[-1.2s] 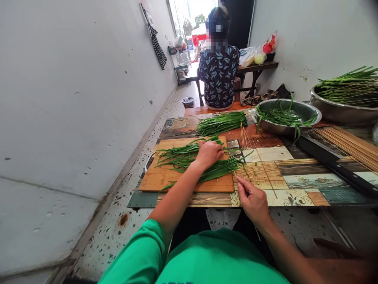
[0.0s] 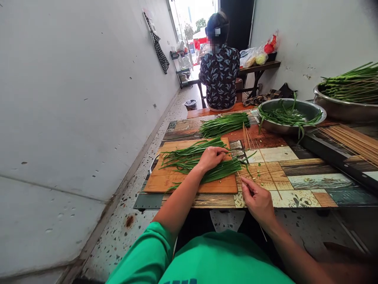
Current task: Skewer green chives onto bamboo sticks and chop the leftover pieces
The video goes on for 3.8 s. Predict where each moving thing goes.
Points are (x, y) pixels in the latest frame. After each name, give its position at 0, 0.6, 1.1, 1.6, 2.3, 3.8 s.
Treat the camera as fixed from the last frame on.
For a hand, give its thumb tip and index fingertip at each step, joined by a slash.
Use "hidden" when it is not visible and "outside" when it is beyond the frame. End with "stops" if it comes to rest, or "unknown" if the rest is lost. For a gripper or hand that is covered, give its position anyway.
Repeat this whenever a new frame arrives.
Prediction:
row of green chives: (218, 170) (218, 170) (218, 172) (210, 175) (209, 178) (213, 173)
left hand: (225, 154)/(229, 153) (224, 155)/(229, 154) (227, 160)/(232, 159) (222, 162)/(225, 164) (220, 170)/(219, 173) (213, 148)/(216, 145)
right hand: (243, 185)/(238, 178) (244, 185)/(239, 178) (244, 185)/(239, 178) (239, 194)/(234, 181) (242, 195)/(236, 183) (243, 188)/(238, 180)

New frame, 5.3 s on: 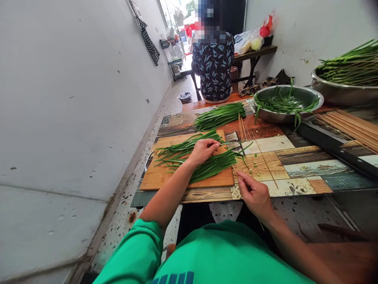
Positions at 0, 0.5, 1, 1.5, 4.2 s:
left hand: (221, 145)/(221, 147) (220, 146)/(221, 147) (220, 147)/(222, 147) (222, 154)/(227, 154) (169, 172)/(172, 180)

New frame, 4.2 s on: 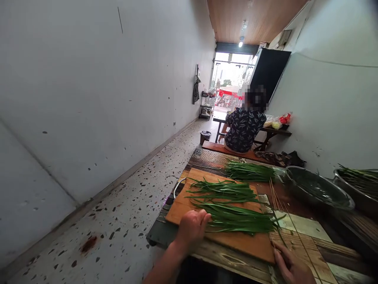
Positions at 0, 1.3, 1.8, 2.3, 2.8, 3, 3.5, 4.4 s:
thin bamboo skewer: (276, 248) (262, 235) (270, 238) (274, 241) stops
row of green chives: (239, 219) (230, 219) (243, 221) (246, 221) stops
left hand: (208, 214)/(204, 224) (235, 197)/(235, 197) (248, 204)/(244, 203) (249, 206)/(246, 206) (253, 205)/(252, 207) (252, 205)/(252, 207) (255, 206)/(254, 207) (255, 207)/(254, 207)
right hand: (276, 252)/(270, 245) (266, 241)/(258, 232) (275, 244)/(265, 232) (279, 247)/(269, 235) stops

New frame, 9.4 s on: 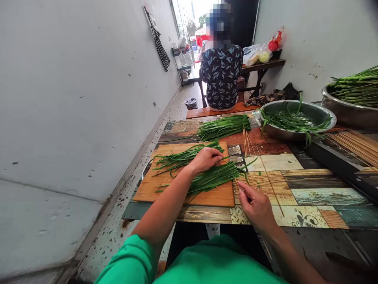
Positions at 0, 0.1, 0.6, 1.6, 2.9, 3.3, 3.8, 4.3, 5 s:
left hand: (222, 158)/(224, 160) (222, 160)/(224, 160) (221, 159)/(222, 160) (223, 159)/(224, 159) (224, 163)/(227, 164) (215, 154)/(214, 153) (223, 161)/(223, 160) (223, 163)/(226, 163) (217, 154)/(217, 155)

